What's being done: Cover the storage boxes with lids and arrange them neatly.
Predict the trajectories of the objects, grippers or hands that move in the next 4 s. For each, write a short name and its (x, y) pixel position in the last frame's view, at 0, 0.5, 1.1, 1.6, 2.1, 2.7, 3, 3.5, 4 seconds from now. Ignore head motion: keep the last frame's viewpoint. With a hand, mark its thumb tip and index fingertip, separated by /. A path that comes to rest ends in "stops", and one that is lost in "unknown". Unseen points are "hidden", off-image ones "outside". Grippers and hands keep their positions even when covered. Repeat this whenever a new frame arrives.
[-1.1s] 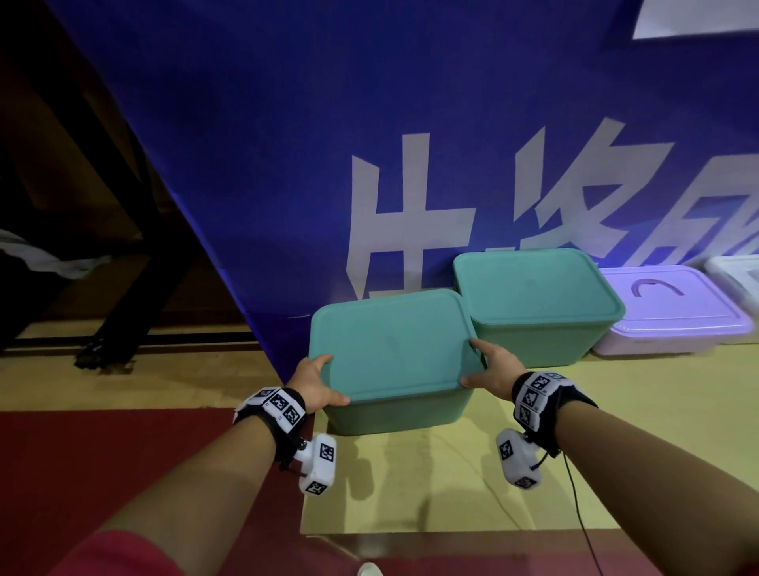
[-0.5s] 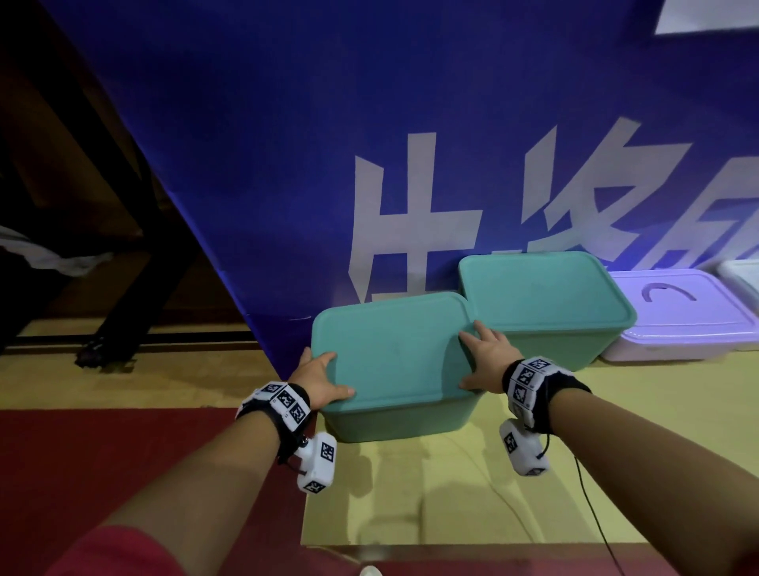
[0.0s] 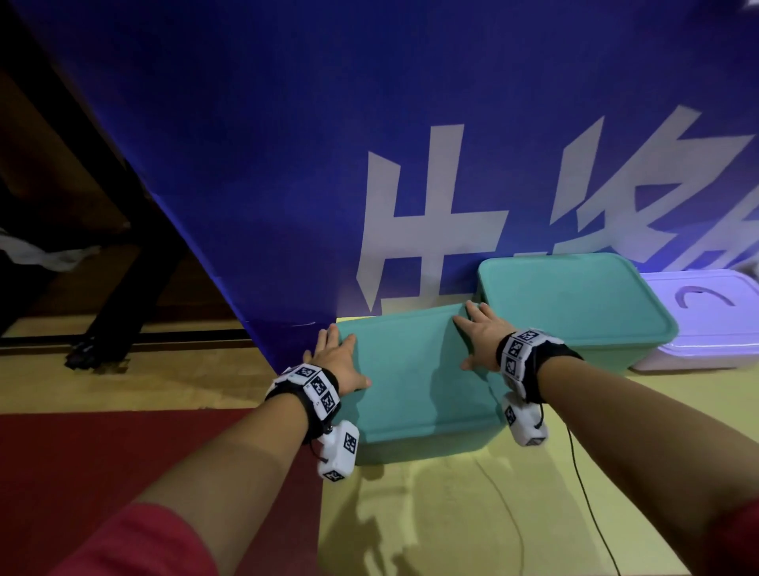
green storage box with lid: (415, 382) (414, 381) (416, 384) (417, 385) (416, 393) (416, 391) (412, 372) (406, 326) (403, 315)
left hand: (369, 381)/(349, 331) (369, 377)/(350, 330) (356, 376)/(347, 329) (353, 394)/(336, 358) (364, 426)/(338, 385) (375, 435)/(337, 384) (372, 412)/(335, 364) (372, 359)/(339, 320) (373, 348)/(344, 309)
right hand: (460, 366)/(457, 311) (459, 359)/(455, 308) (468, 372)/(464, 318) (500, 385)/(502, 360) (515, 400)/(511, 368) (466, 434)/(483, 374) (459, 409)/(474, 354) (449, 355)/(464, 316) (448, 342)/(462, 306)

